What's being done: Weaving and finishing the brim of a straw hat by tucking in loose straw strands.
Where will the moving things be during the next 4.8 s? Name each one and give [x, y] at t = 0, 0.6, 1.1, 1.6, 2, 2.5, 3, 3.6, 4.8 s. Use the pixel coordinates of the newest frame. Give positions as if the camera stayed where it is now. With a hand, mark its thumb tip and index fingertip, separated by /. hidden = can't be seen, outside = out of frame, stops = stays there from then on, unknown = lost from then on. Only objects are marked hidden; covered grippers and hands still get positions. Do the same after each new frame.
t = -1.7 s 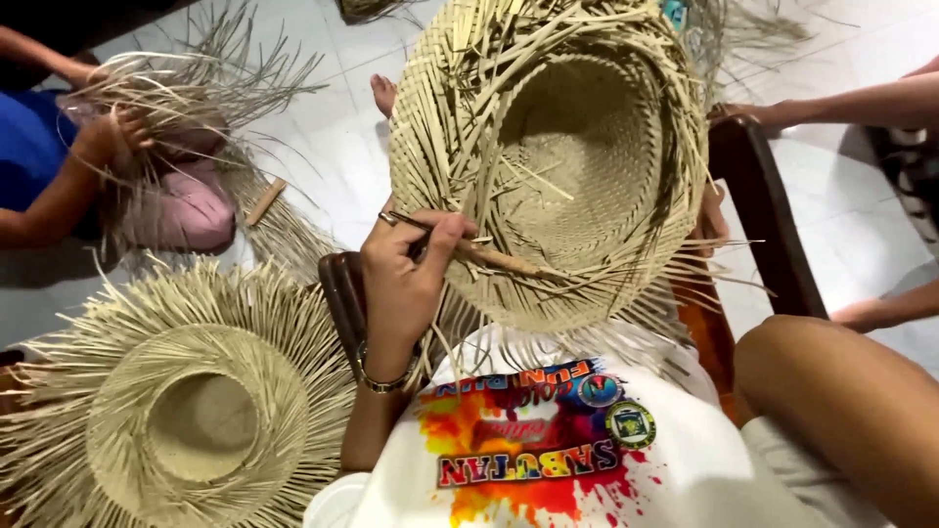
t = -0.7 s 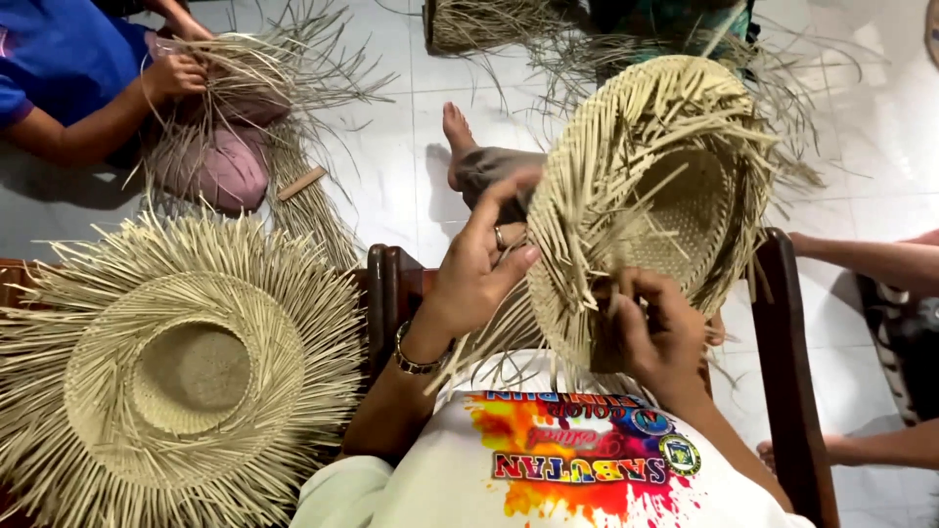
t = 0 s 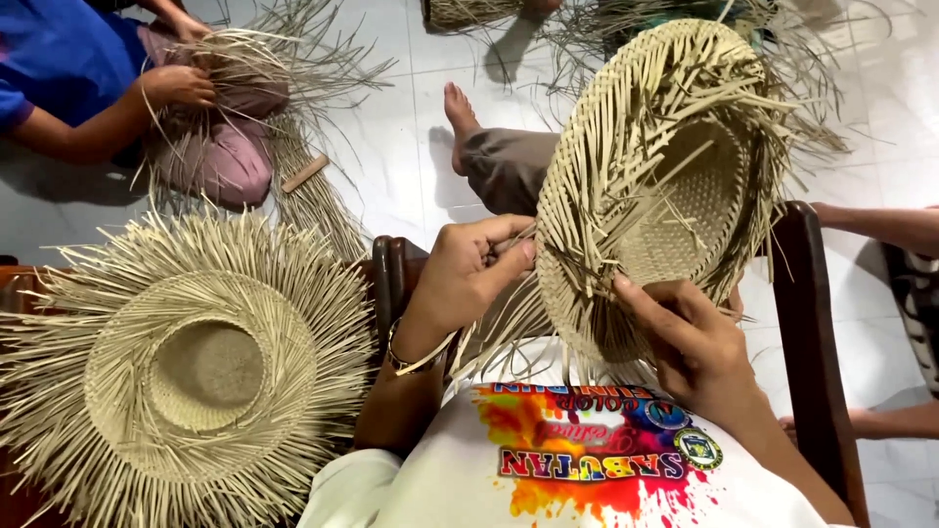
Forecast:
woven straw hat with partly tucked brim: [660, 188] [661, 182] [665, 182] [665, 189] [663, 188] [663, 186] [663, 186] [648, 179] [636, 174]
left hand: [531, 249]/[544, 228] [538, 243]/[541, 222] [544, 245]/[550, 222] [542, 248]/[551, 232] [541, 250]/[550, 234] [535, 250]/[545, 236] [539, 251]/[549, 240] [536, 253]/[544, 250] [537, 241]/[556, 248]
right hand: [654, 314]/[620, 288] [647, 337]/[628, 284] [650, 341]/[625, 288] [625, 322]/[611, 288] [624, 321]/[613, 288] [625, 320]/[615, 289] [621, 320]/[613, 290] [602, 316]/[597, 280] [612, 321]/[605, 280]

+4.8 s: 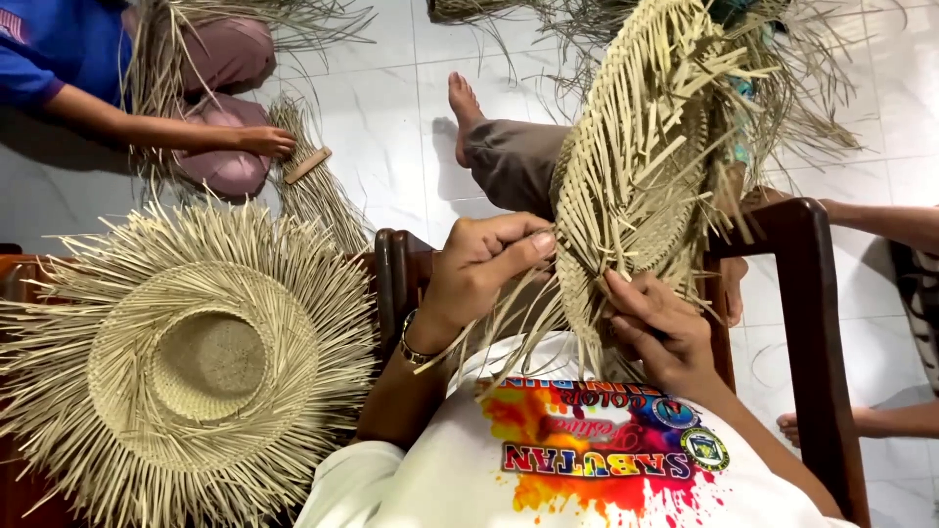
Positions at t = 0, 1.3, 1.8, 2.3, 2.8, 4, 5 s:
left hand: [544, 236]/[562, 244] [537, 251]/[563, 264] [539, 234]/[540, 233] [545, 225]/[544, 221] [547, 228]/[550, 224] [576, 236]/[562, 219] [569, 232]/[565, 215]
right hand: [618, 318]/[612, 277] [620, 307]/[612, 266] [614, 307]/[607, 266] [611, 306]/[604, 268] [614, 306]/[605, 264] [612, 293]/[624, 265] [628, 326]/[606, 328]

